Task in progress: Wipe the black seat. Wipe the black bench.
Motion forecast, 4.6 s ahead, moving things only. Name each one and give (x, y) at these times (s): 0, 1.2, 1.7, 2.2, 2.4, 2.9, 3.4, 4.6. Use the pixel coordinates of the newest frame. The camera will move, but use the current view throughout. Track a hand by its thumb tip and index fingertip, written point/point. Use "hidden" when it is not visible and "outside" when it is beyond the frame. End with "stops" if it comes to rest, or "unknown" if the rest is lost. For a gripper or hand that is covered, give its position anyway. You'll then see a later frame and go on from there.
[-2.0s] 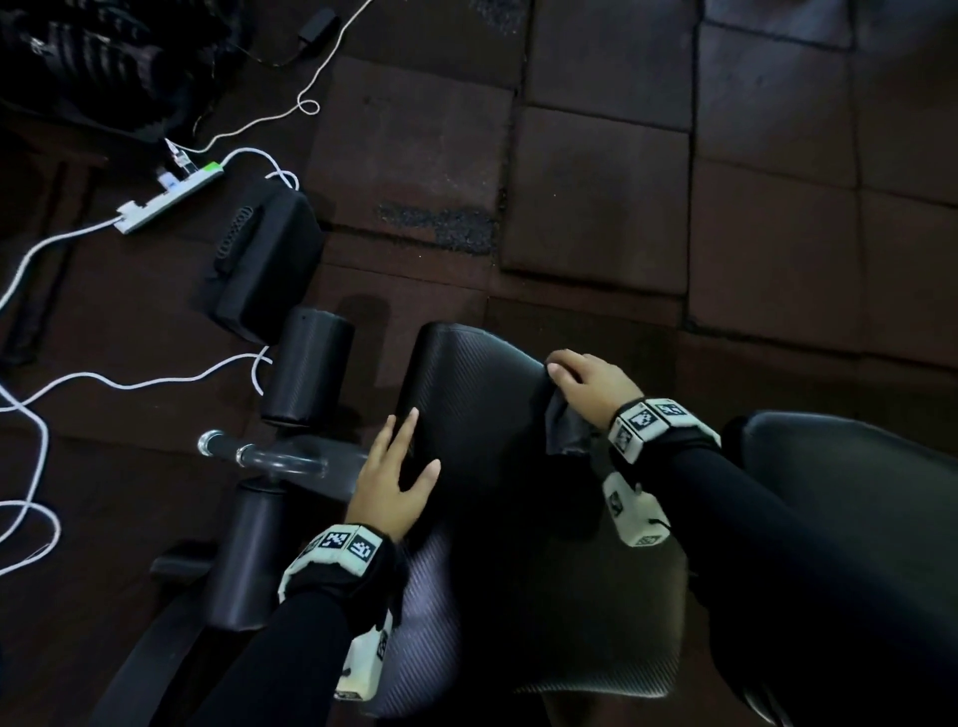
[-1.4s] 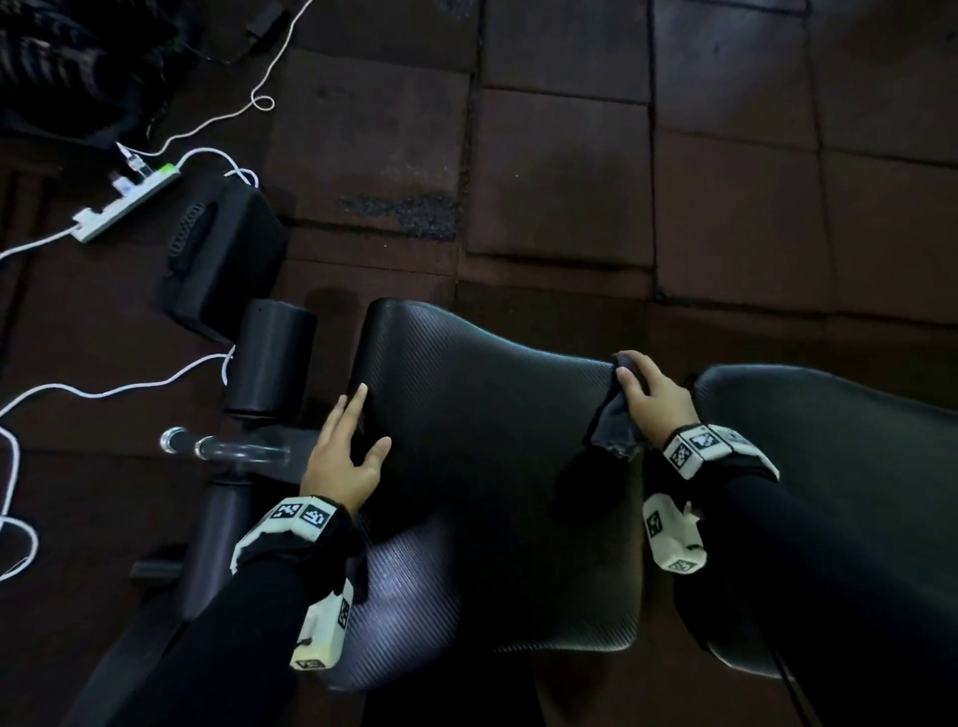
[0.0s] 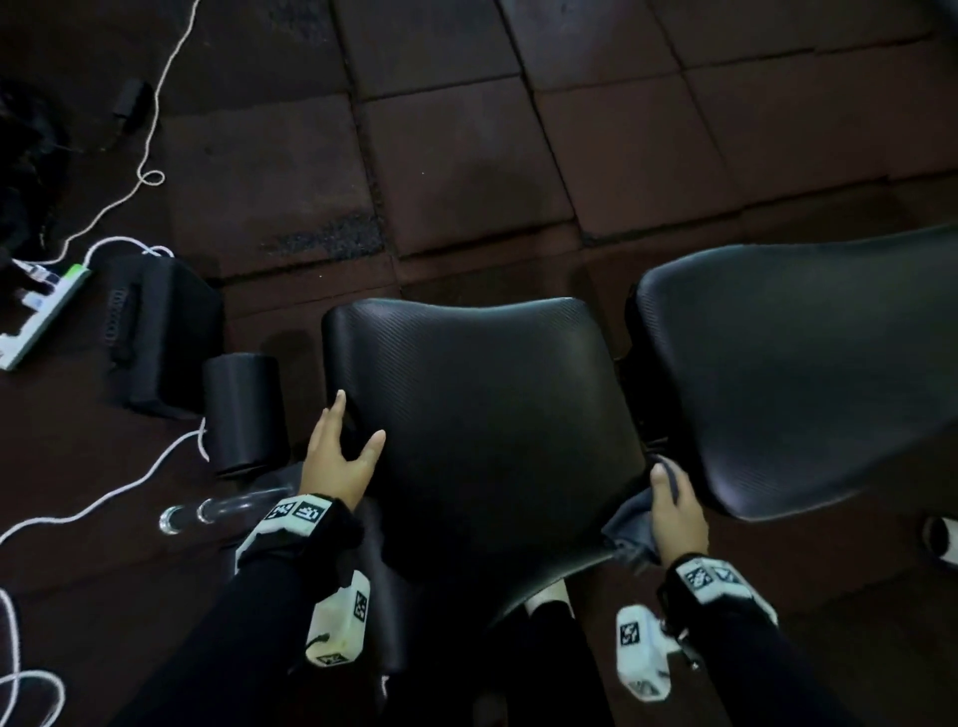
dark gray cloth: (635, 525) (414, 679) (512, 632) hidden hidden hidden hidden hidden
left hand: (381, 432)/(338, 388) (379, 575)/(350, 508) (372, 608)/(362, 536) unknown
right hand: (657, 467)/(652, 454) (463, 630)/(511, 611) (527, 589)/(572, 563) unknown

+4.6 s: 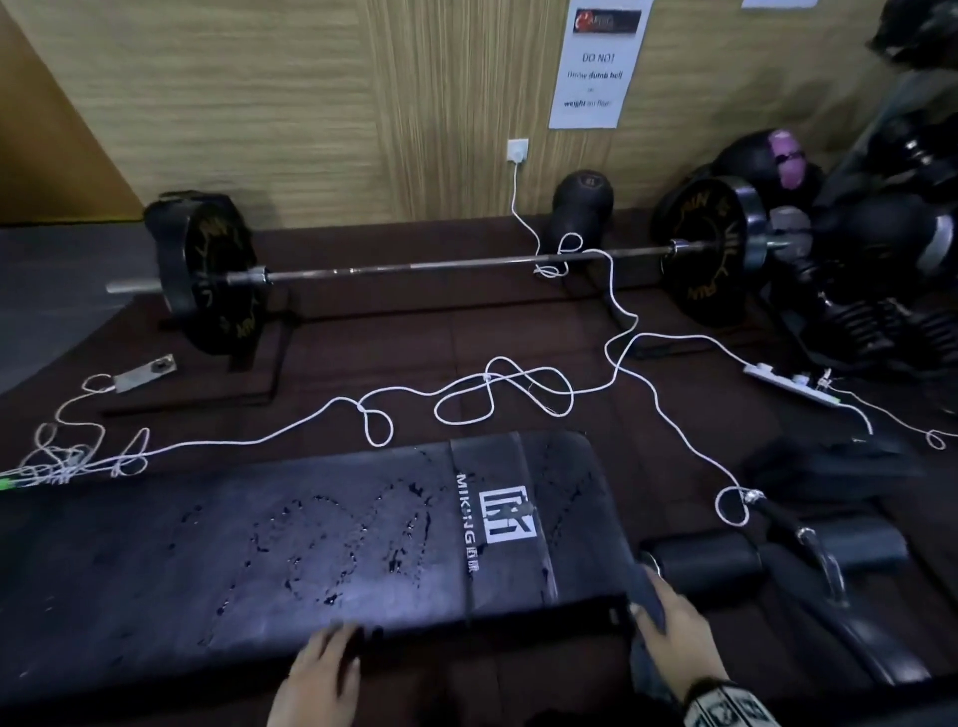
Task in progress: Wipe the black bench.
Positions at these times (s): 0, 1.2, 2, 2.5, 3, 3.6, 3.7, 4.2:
dark gray cloth: hidden (567, 588) (559, 586) (570, 553) (600, 575) (614, 532) (612, 520) (575, 453)

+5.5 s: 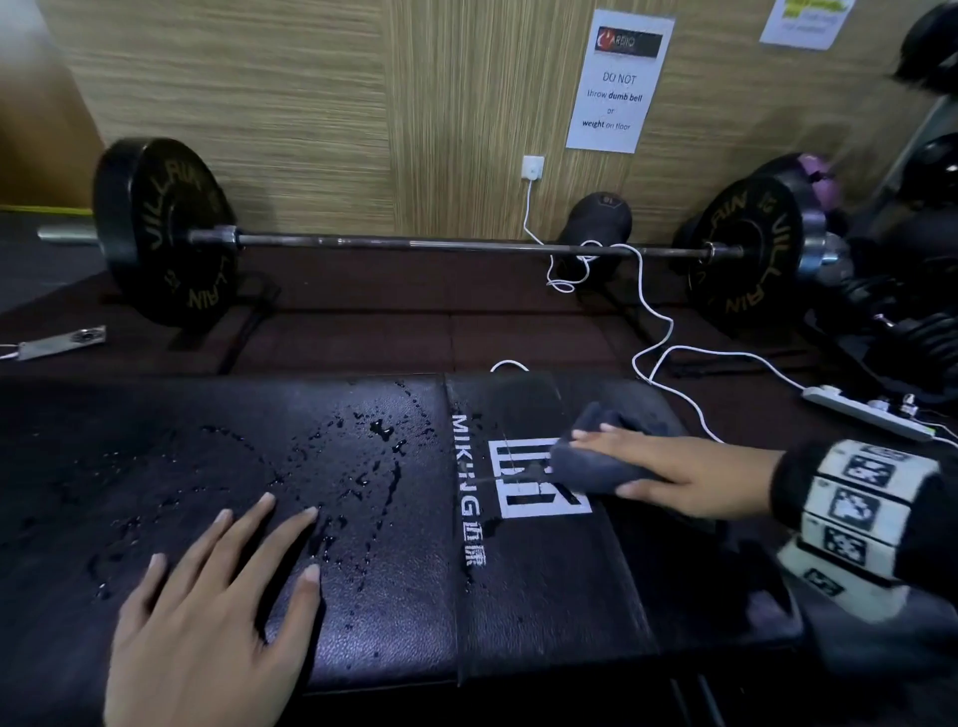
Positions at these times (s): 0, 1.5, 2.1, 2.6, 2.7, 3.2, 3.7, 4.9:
dark gray cloth: (602, 459) (534, 375) (383, 391) (439, 428) (434, 405) (385, 459) (396, 392) (385, 502)
left hand: (310, 582)/(316, 518) (162, 587)/(179, 525) (159, 589)/(174, 525) (161, 585)/(175, 526) (162, 585)/(175, 526) (156, 587)/(173, 529) (157, 587)/(171, 526) (160, 584)/(167, 521)
right hand: (612, 488)/(570, 435) (521, 379)/(501, 369) (378, 393)/(360, 364) (455, 452)/(408, 421) (450, 426)/(414, 395) (398, 478)/(349, 445) (406, 399)/(385, 366) (377, 540)/(341, 481)

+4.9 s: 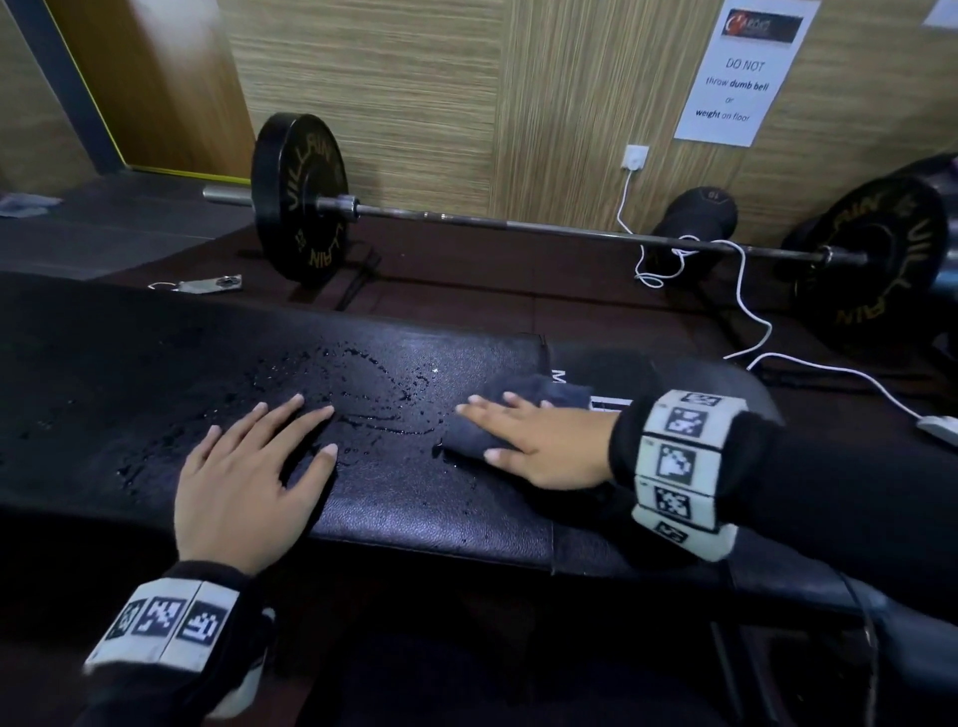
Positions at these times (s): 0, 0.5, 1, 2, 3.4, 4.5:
dark gray cloth: (497, 426) (595, 487) (460, 464) (485, 481) (508, 535) (420, 486)
left hand: (329, 452)/(329, 412) (330, 451)/(329, 412) (330, 451)/(330, 411) (329, 450)/(331, 411) (557, 556)/(456, 533) (428, 510)/(444, 469)
right hand: (489, 454)/(460, 404) (611, 544)/(556, 494) (460, 505)/(416, 454) (489, 527)/(437, 471) (632, 520)/(602, 454) (627, 517)/(598, 459)

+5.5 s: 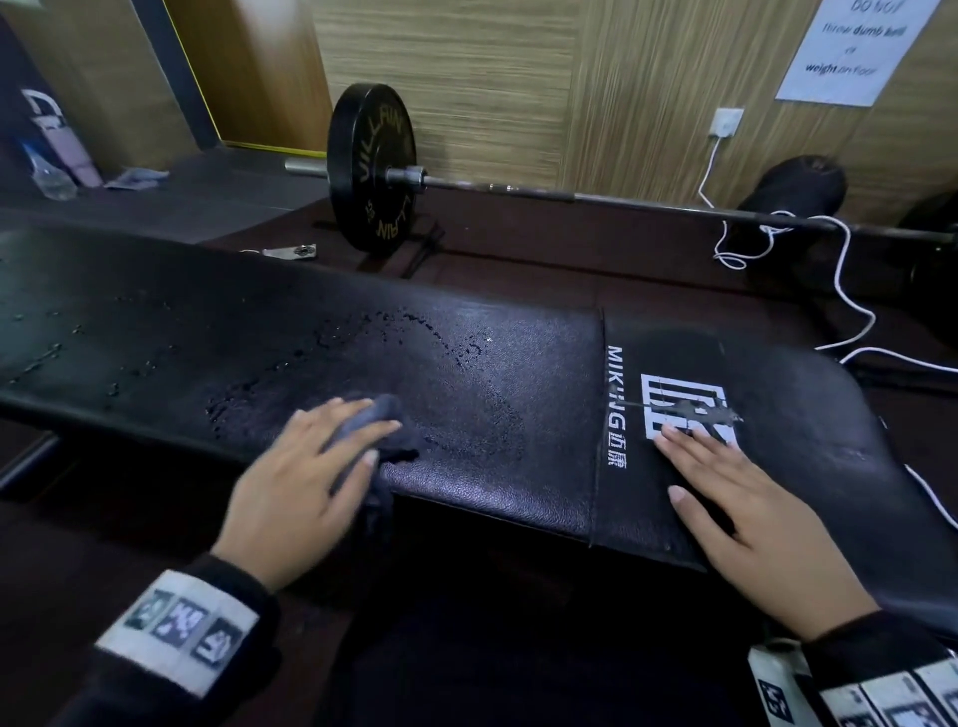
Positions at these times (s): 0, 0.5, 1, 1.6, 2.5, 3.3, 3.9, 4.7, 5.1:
dark gray cloth: (368, 450) (412, 394) (470, 404) (462, 393) (417, 305) (407, 294) (430, 348) (538, 322) (512, 294)
left hand: (375, 458)/(396, 429) (422, 404)/(415, 379) (477, 431)/(489, 408) (469, 394)/(465, 392) (450, 301)/(435, 306) (429, 285)/(416, 282) (444, 353)/(445, 353) (559, 335)/(548, 317) (406, 357)/(412, 343)
right hand: (675, 499)/(648, 439) (670, 493)/(675, 426) (675, 452)/(686, 429) (652, 424)/(689, 380) (656, 423)/(697, 382) (654, 417)/(692, 377) (658, 420)/(691, 378) (659, 419)/(693, 385) (492, 295)/(524, 284)

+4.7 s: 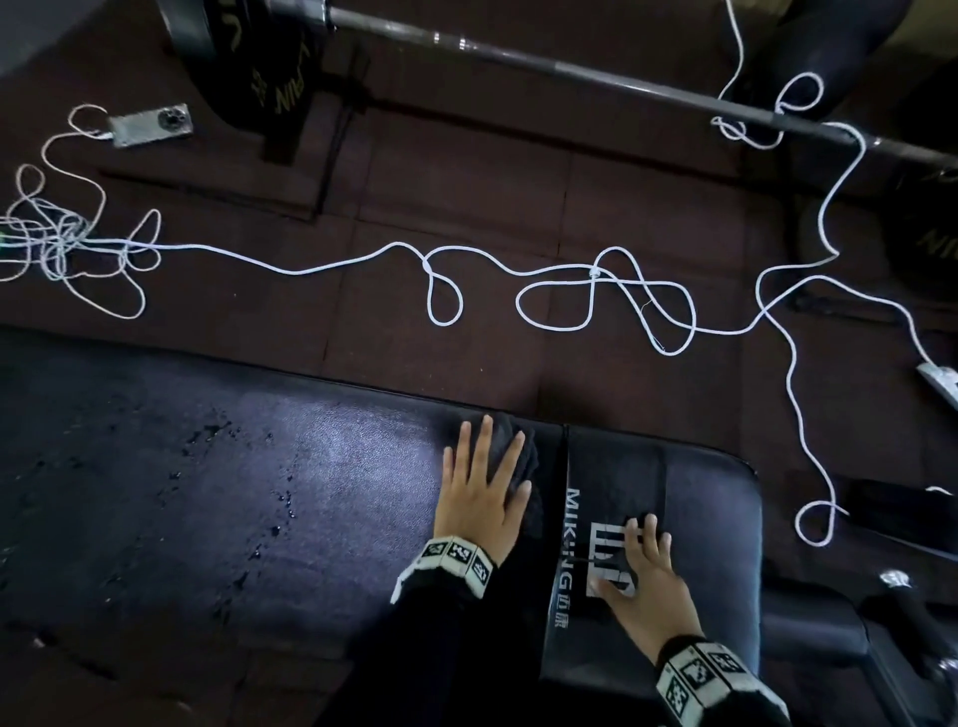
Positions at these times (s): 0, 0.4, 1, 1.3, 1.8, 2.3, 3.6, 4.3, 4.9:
dark gray cloth: (503, 453) (479, 470) (529, 450) (541, 446) (494, 437) (326, 406) (343, 428) (315, 477) (226, 432)
left hand: (523, 485)/(512, 438) (379, 521)/(379, 475) (298, 517)/(254, 479) (300, 517)/(256, 477) (185, 529)/(158, 495) (101, 507)/(45, 480) (103, 509)/(47, 482) (102, 508)/(42, 481) (99, 507)/(37, 482)
right hand: (597, 573)/(633, 516) (460, 492)/(491, 432) (524, 445)/(525, 389) (530, 430)/(541, 398) (481, 417)/(486, 386) (306, 389)/(301, 360) (377, 472)/(308, 429) (364, 532)/(277, 488) (250, 465)/(207, 429)

